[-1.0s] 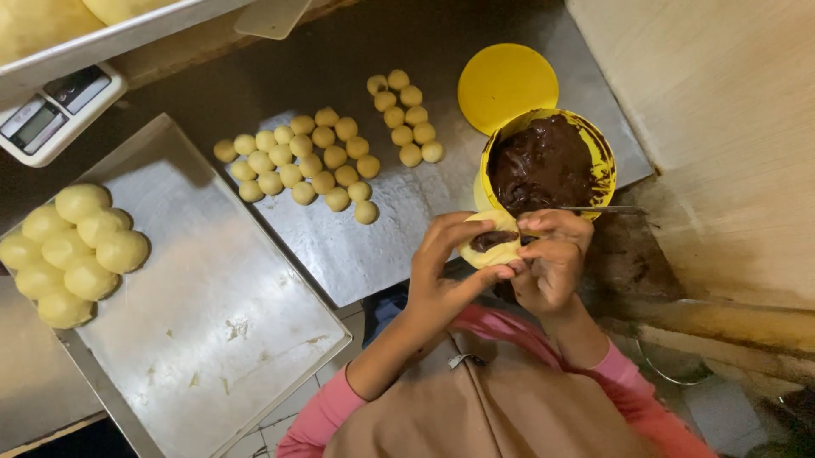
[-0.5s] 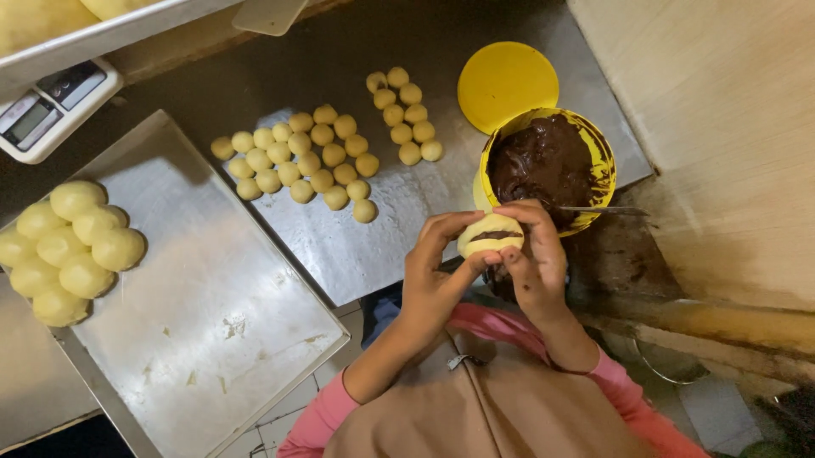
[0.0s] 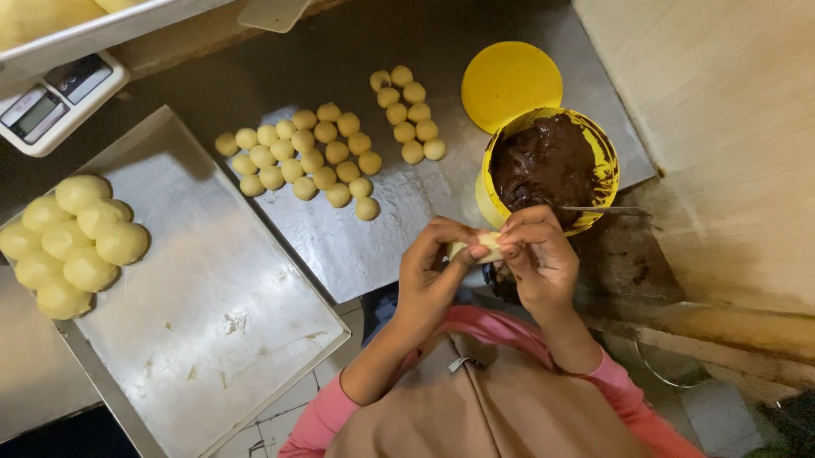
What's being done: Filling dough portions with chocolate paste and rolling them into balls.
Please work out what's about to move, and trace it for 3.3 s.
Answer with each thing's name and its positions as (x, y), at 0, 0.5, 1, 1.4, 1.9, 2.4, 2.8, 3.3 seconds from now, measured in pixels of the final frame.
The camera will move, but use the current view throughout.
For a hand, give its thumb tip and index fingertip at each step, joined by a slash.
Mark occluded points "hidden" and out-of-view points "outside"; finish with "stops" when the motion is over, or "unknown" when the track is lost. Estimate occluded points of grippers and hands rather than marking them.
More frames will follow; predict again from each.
chocolate-filled pale yellow dough piece: (483, 247) (475, 237) (416, 248) (424, 229) (411, 272) (402, 266) (413, 266) (403, 261)
left hand: (483, 250)/(476, 237) (468, 251)/(467, 242) (432, 251)/(393, 231) (424, 289)/(388, 243) (397, 285)/(367, 228) (384, 277)/(379, 261) (387, 280)/(390, 272) (396, 280)/(387, 266)
right hand: (508, 244)/(504, 241) (501, 234)/(490, 217) (452, 253)/(429, 231) (439, 233)/(428, 204) (431, 277)/(406, 269) (437, 301)/(431, 239) (433, 253)/(428, 249) (417, 271)/(420, 251)

